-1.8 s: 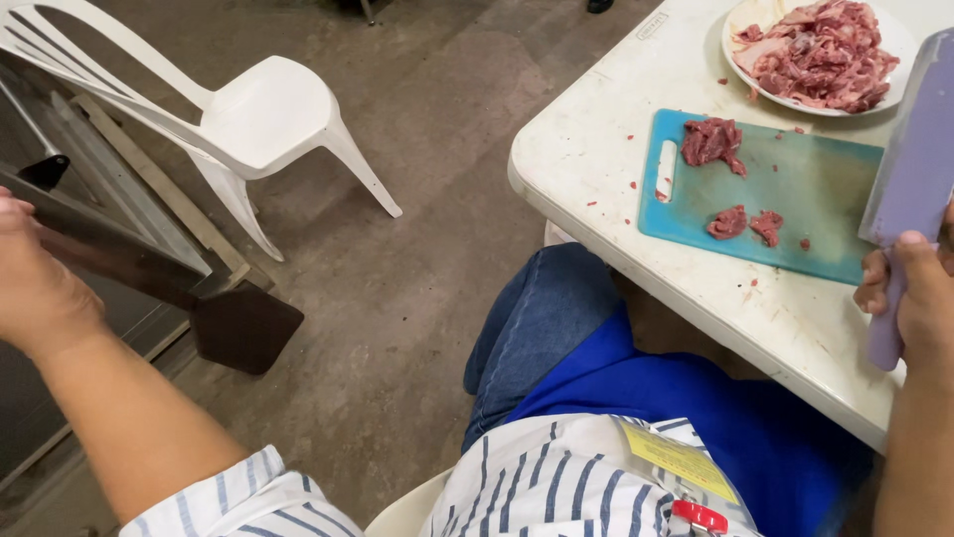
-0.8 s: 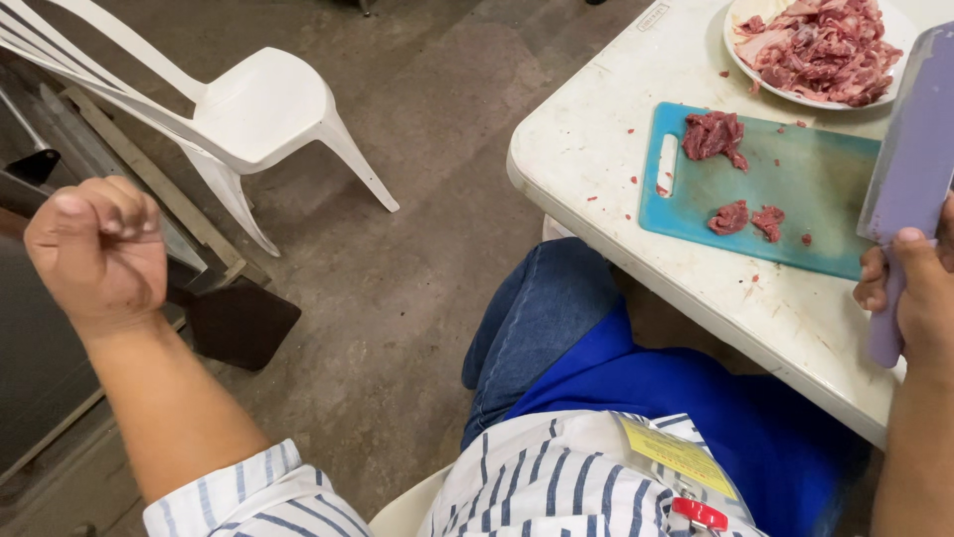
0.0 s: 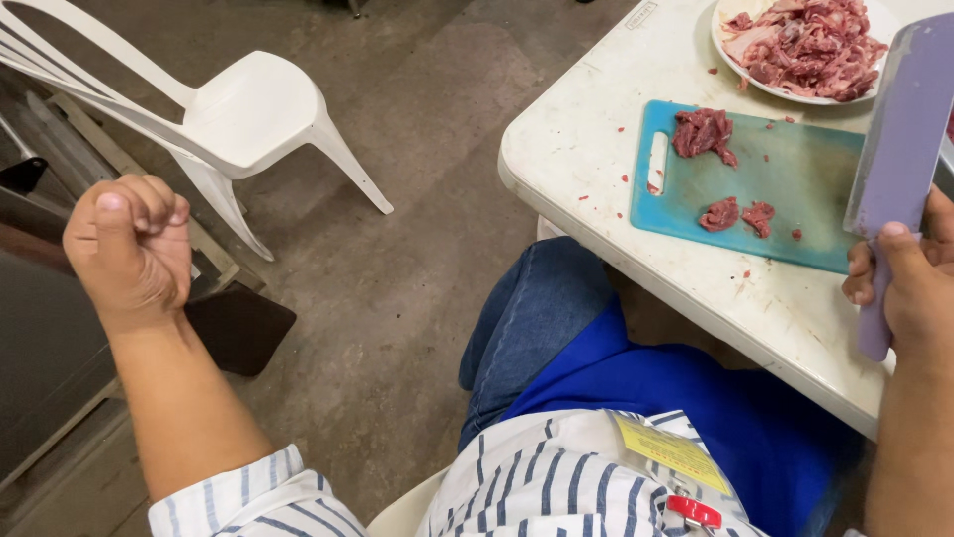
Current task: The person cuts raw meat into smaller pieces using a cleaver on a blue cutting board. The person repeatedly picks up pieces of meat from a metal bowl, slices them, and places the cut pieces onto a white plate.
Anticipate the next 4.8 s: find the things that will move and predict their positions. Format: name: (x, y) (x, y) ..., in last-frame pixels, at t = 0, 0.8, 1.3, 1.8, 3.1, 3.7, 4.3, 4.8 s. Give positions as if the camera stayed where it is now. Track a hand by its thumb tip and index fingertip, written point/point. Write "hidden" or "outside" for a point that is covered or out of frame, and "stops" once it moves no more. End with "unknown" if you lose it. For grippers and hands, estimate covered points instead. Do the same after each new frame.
purple cleaver: (899, 161) (867, 188) (891, 199) (836, 269) outside outside outside outside
clump of raw meat slices: (704, 134) (704, 134) (733, 151) (707, 161) hidden hidden hidden hidden
left hand: (114, 191)/(138, 240) (592, 147)/(604, 111) (751, 148)/(767, 142) (738, 148)/(729, 113) outside outside outside outside
right hand: (888, 225)/(911, 179) (891, 239)/(892, 196) (910, 262)/(910, 219) (829, 313)/(834, 286) outside outside outside outside

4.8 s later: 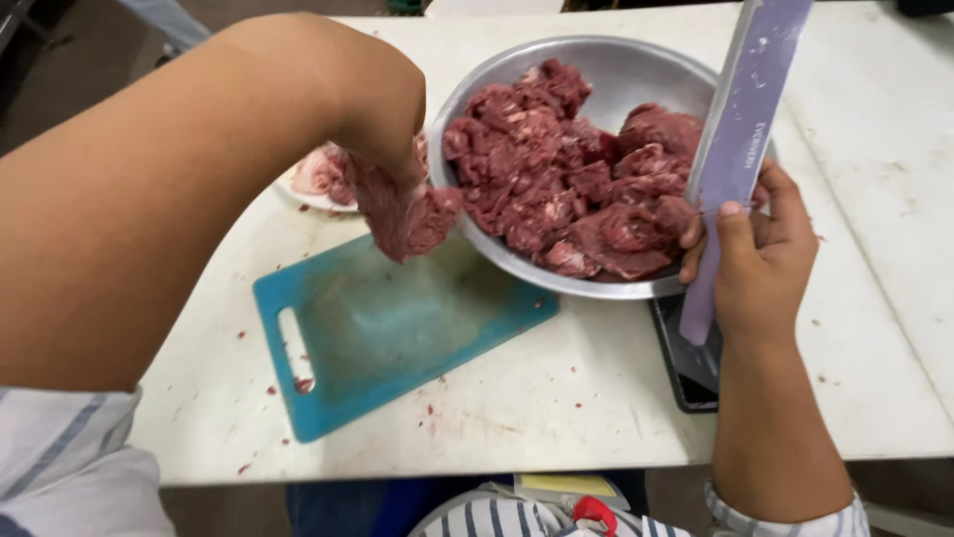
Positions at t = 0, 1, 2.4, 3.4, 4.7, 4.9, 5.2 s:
purple cleaver: (741, 137) (708, 164) (378, 315) (430, 208) (425, 271) (396, 315) (375, 307)
large raw meat chunk: (400, 206) (394, 310) (333, 325) (371, 230) (400, 259) stops
small raw meat chunk: hidden hidden (403, 312) (403, 312) (367, 333) (360, 333) (361, 341)
left hand: (420, 193)/(383, 152) (358, 336)/(356, 293) (328, 338)/(307, 326) (369, 265)/(352, 230) (346, 335)/(351, 312) (342, 343)/(338, 313) (346, 342)/(350, 324)
right hand: (728, 200)/(746, 152) (689, 217)/(725, 164) (434, 382)/(437, 369) (481, 311)/(461, 248) (462, 317)/(448, 312) (432, 350)/(419, 316) (405, 348)/(398, 299)

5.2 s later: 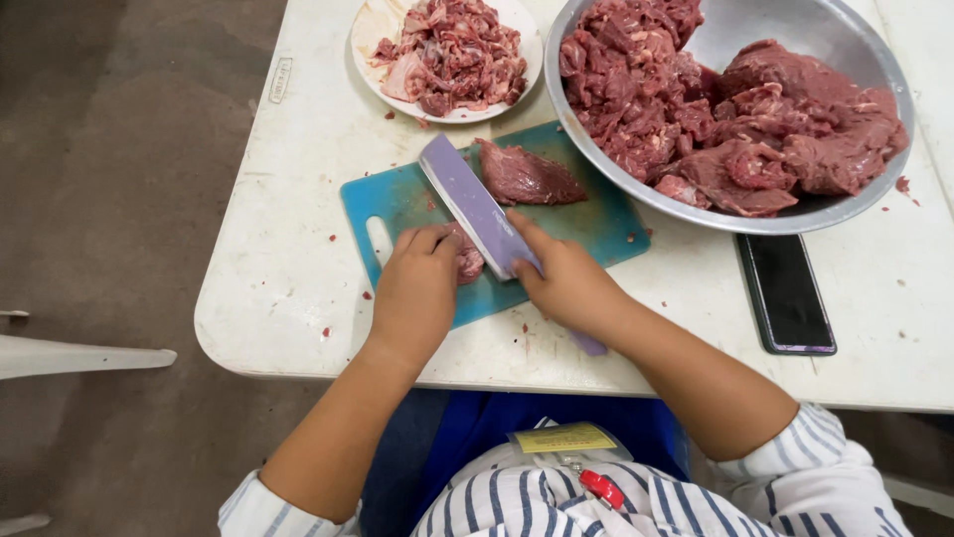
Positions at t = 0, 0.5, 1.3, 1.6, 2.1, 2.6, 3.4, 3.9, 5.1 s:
purple cleaver: (489, 224) (499, 260) (463, 235) (471, 253) (472, 269) (469, 287) (537, 348) (460, 305) (492, 252)
small raw meat chunk: (464, 260) (462, 264) (459, 268) (458, 267) (462, 261) (464, 260) (462, 266) (462, 269) (464, 282)
thin raw meat slice: hidden hidden hidden hidden hidden hidden hidden (395, 305) (401, 209)
left hand: (453, 257)/(456, 241) (452, 258)/(452, 253) (448, 263)/(451, 254) (447, 261)/(446, 257) (446, 260)/(447, 255) (440, 252)/(441, 253) (394, 248)/(402, 251) (390, 314)/(393, 298) (461, 286)/(461, 275)
right hand: (520, 267)/(509, 219) (538, 311)/(530, 257) (503, 280)/(491, 230) (517, 302)/(501, 250) (508, 312)/(497, 264) (506, 330)/(495, 283) (592, 391)/(560, 327) (525, 356)/(489, 300) (526, 297)/(514, 245)

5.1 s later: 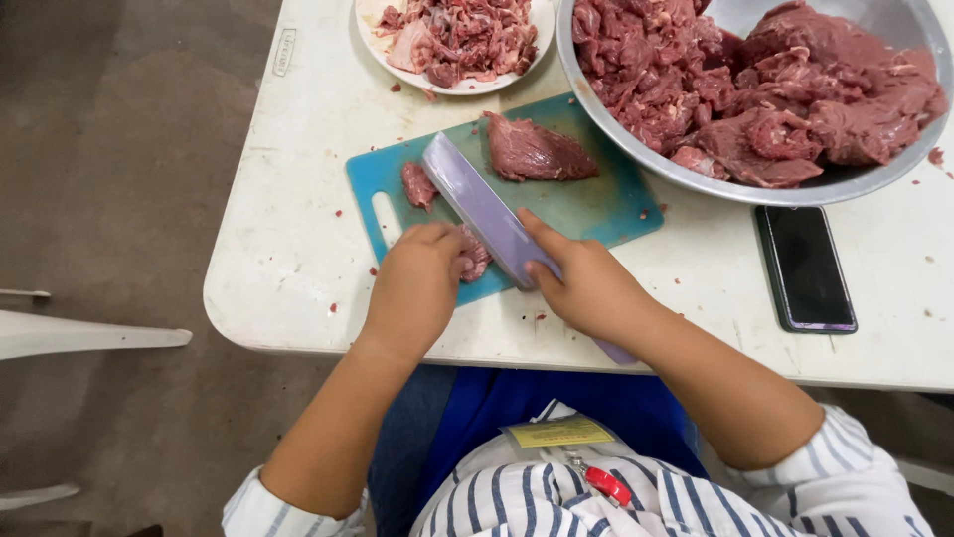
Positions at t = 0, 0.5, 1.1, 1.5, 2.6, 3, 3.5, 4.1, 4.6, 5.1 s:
purple cleaver: (498, 224) (510, 260) (509, 259) (475, 235) (496, 287) (495, 294) (499, 281) (562, 227) (502, 244) (450, 226)
small raw meat chunk: (470, 255) (468, 255) (468, 256) (458, 256) (475, 245) (475, 248) (480, 249) (505, 219) (497, 224) (517, 218)
left hand: (467, 259)/(467, 249) (464, 256)/(462, 250) (463, 254)/(458, 249) (466, 257)/(465, 254) (459, 265)/(466, 251) (449, 251)/(449, 227) (451, 255)/(449, 240) (503, 242)/(514, 211) (464, 259)/(463, 244) (460, 261)/(462, 253)
right hand: (533, 270)/(521, 217) (546, 312)/(541, 262) (544, 309)/(534, 256) (512, 276)/(500, 228) (535, 331)/(525, 280) (537, 337)/(526, 284) (547, 328)/(531, 276) (605, 295)/(599, 238) (570, 307)/(542, 258) (538, 279)/(484, 233)

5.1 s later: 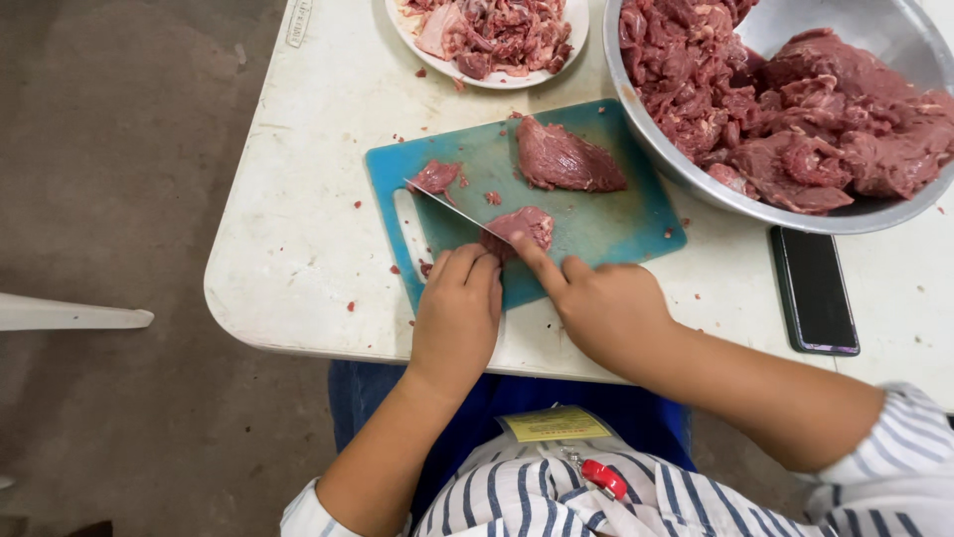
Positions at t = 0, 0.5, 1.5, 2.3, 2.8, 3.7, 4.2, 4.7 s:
purple cleaver: (484, 230) (580, 239) (677, 166) (666, 173) (662, 172) (588, 218) (540, 216) (565, 260)
small raw meat chunk: (522, 231) (522, 231) (522, 231) (554, 207) (552, 227) (546, 251) (523, 254) (530, 262)
thin raw meat slice: hidden (491, 258) hidden (458, 168) stops
left hand: (495, 268)/(495, 259) (485, 260)/(488, 254) (475, 137)/(474, 135) (562, 217)/(557, 198) (562, 222)/(558, 193) (552, 270)/(561, 258) (553, 277)/(556, 270) (552, 276)/(549, 270)
right hand: (573, 291)/(522, 240) (634, 296)/(626, 256) (703, 244)/(690, 244) (698, 254)/(688, 256) (693, 255)/(684, 259) (630, 272)/(624, 263) (581, 261)/(595, 254) (606, 310)/(620, 303)

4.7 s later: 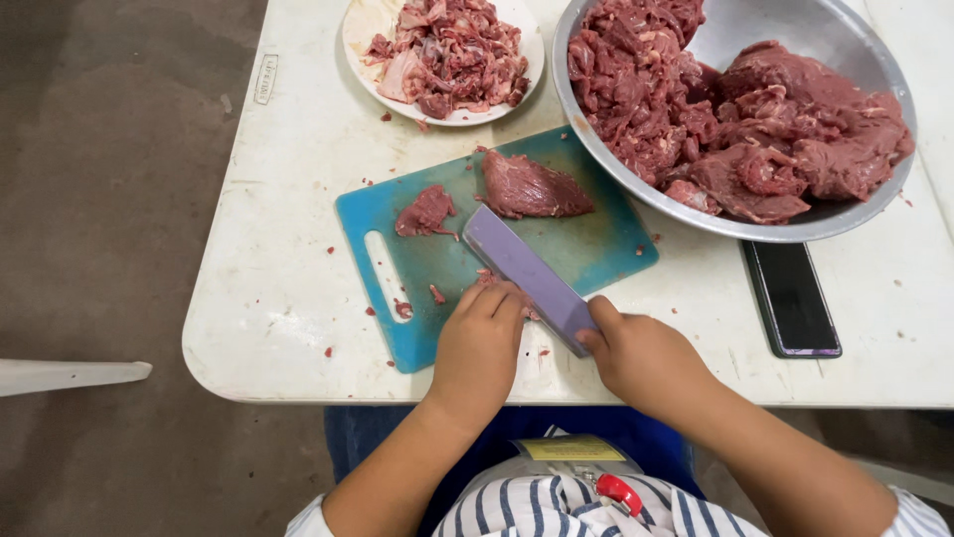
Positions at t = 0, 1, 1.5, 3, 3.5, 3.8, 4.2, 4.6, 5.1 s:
purple cleaver: (540, 286) (521, 279) (558, 257) (565, 264) (596, 247) (598, 245) (595, 248) (584, 250) (540, 276)
small raw meat chunk: (507, 291) (510, 288) (519, 289) (523, 285) (523, 285) (536, 283) (494, 279) (516, 299) (515, 299)
ragged raw meat strip: hidden hidden hidden (409, 316) (442, 236) stops
left hand: (526, 305)/(523, 299) (510, 301)/(513, 292) (497, 319)/(501, 313) (377, 306)/(390, 307) (426, 238)/(420, 198) (529, 298)/(531, 256) (505, 299)/(486, 275) (497, 285)/(495, 252) (523, 304)/(517, 298)
right hand: (583, 333)/(598, 325) (571, 328)/(583, 317) (607, 303)/(594, 270) (620, 310)/(624, 296) (635, 290)/(628, 288) (636, 289)/(628, 292) (633, 295)/(623, 295) (624, 298)/(614, 296) (585, 313)/(570, 275)

